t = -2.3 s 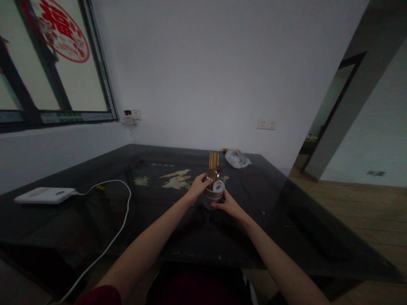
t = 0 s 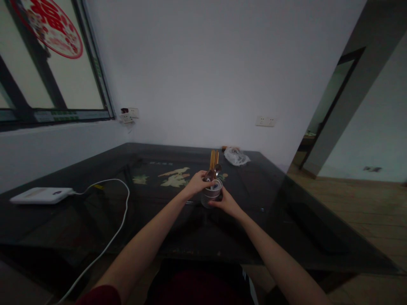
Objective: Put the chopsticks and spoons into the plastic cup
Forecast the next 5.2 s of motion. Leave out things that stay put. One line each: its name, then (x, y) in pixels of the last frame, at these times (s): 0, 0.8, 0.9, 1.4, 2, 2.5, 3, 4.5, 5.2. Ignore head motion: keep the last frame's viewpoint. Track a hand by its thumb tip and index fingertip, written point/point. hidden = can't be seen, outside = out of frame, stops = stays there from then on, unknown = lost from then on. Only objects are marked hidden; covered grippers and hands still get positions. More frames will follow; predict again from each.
bunch of white and metal spoons with one chopstick: (213, 181) (211, 175) (209, 171) (196, 156) (169, 179) (167, 186) (166, 186) (166, 190) (166, 190)
left hand: (216, 183)/(213, 178) (211, 172)/(212, 171) (209, 168)/(210, 168) (186, 151)/(189, 153) (170, 175)/(171, 178) (168, 185)/(168, 182) (170, 185)/(167, 181) (184, 175)/(186, 173) (206, 179)/(210, 176)

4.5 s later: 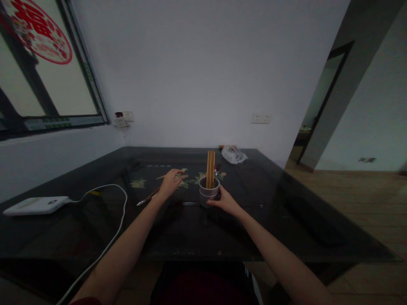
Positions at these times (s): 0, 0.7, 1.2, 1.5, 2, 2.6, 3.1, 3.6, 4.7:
bunch of white and metal spoons with one chopstick: (151, 197) (151, 197) (151, 197) (151, 197) (151, 197) (151, 197) (151, 197) (151, 197) (163, 185)
bunch of wooden chopsticks: (210, 170) (210, 170) (210, 171) (210, 171) (204, 167) (174, 169) (180, 195) (175, 198) (182, 186)
left hand: (182, 177)/(184, 174) (204, 179)/(208, 175) (213, 176)/(215, 176) (213, 175)/(214, 178) (207, 169)/(208, 173) (177, 160)/(178, 164) (185, 190)/(183, 192) (181, 189)/(179, 190) (168, 181)/(167, 180)

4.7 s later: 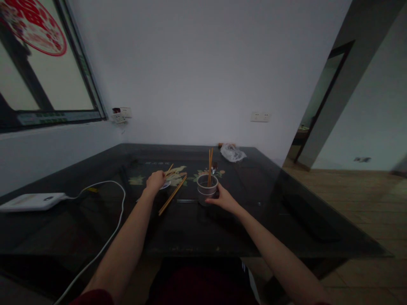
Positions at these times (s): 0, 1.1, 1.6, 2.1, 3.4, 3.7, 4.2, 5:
bunch of white and metal spoons with one chopstick: (161, 182) (152, 188) (158, 188) stops
bunch of chopsticks with a metal spoon: (211, 168) (211, 168) (211, 168) (211, 168) (213, 170) (209, 167) (168, 150) (170, 182)
left hand: (167, 178)/(166, 177) (171, 183)/(172, 180) (193, 166)/(197, 166) (210, 180)/(211, 171) (215, 180)/(217, 180) (212, 175)/(215, 176) (168, 149)/(169, 152) (173, 183)/(171, 181)

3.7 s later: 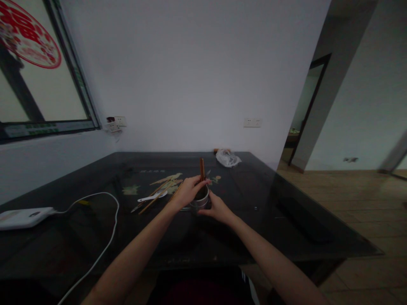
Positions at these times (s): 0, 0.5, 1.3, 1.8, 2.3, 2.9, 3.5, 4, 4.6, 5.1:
translucent plastic cup: (200, 201) (200, 200) (200, 199) (200, 198) (200, 198) (200, 198) (200, 198) (188, 182) (157, 177) (146, 183)
bunch of chopsticks with a metal spoon: (203, 175) (162, 161) (166, 191) (171, 196) stops
left hand: (208, 181)/(210, 182) (163, 157)/(164, 160) (169, 192)/(167, 189) (170, 191)/(162, 181) unknown
right hand: (198, 213)/(201, 187) (200, 213)/(202, 190) (200, 212)/(203, 189) (200, 212)/(203, 189) (200, 212)/(203, 189) (200, 212)/(203, 189) (200, 212)/(203, 190) (184, 194)/(190, 177) (150, 187)/(163, 173) (142, 194)/(153, 179)

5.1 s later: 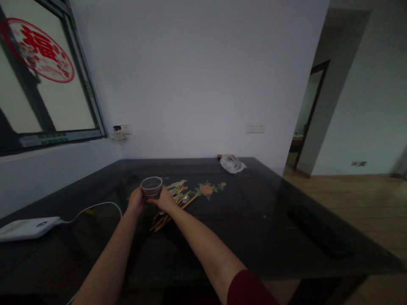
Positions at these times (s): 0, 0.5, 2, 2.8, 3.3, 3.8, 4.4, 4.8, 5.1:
bunch of wooden chopsticks: (178, 210) (178, 210) (178, 210) (168, 224) (177, 215) stops
bunch of chopsticks with a metal spoon: (179, 204) (179, 204) (179, 204) (166, 220) (176, 210) stops
right hand: (148, 203)/(159, 187) (148, 208)/(158, 192) (163, 200)/(162, 199) (161, 213)/(160, 213) (175, 199)/(172, 200) (219, 203)/(221, 213) (220, 213)/(224, 221) stops

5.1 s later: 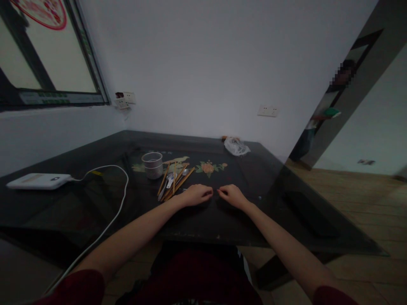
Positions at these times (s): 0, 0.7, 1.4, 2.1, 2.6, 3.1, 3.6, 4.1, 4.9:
left hand: (211, 196)/(212, 197) (210, 196)/(211, 197) (211, 197)/(211, 197) (211, 197)/(212, 197) (211, 197)/(212, 197) (211, 197)/(212, 198) (211, 198)/(212, 198) (211, 198)/(212, 198) (185, 166)/(183, 163)

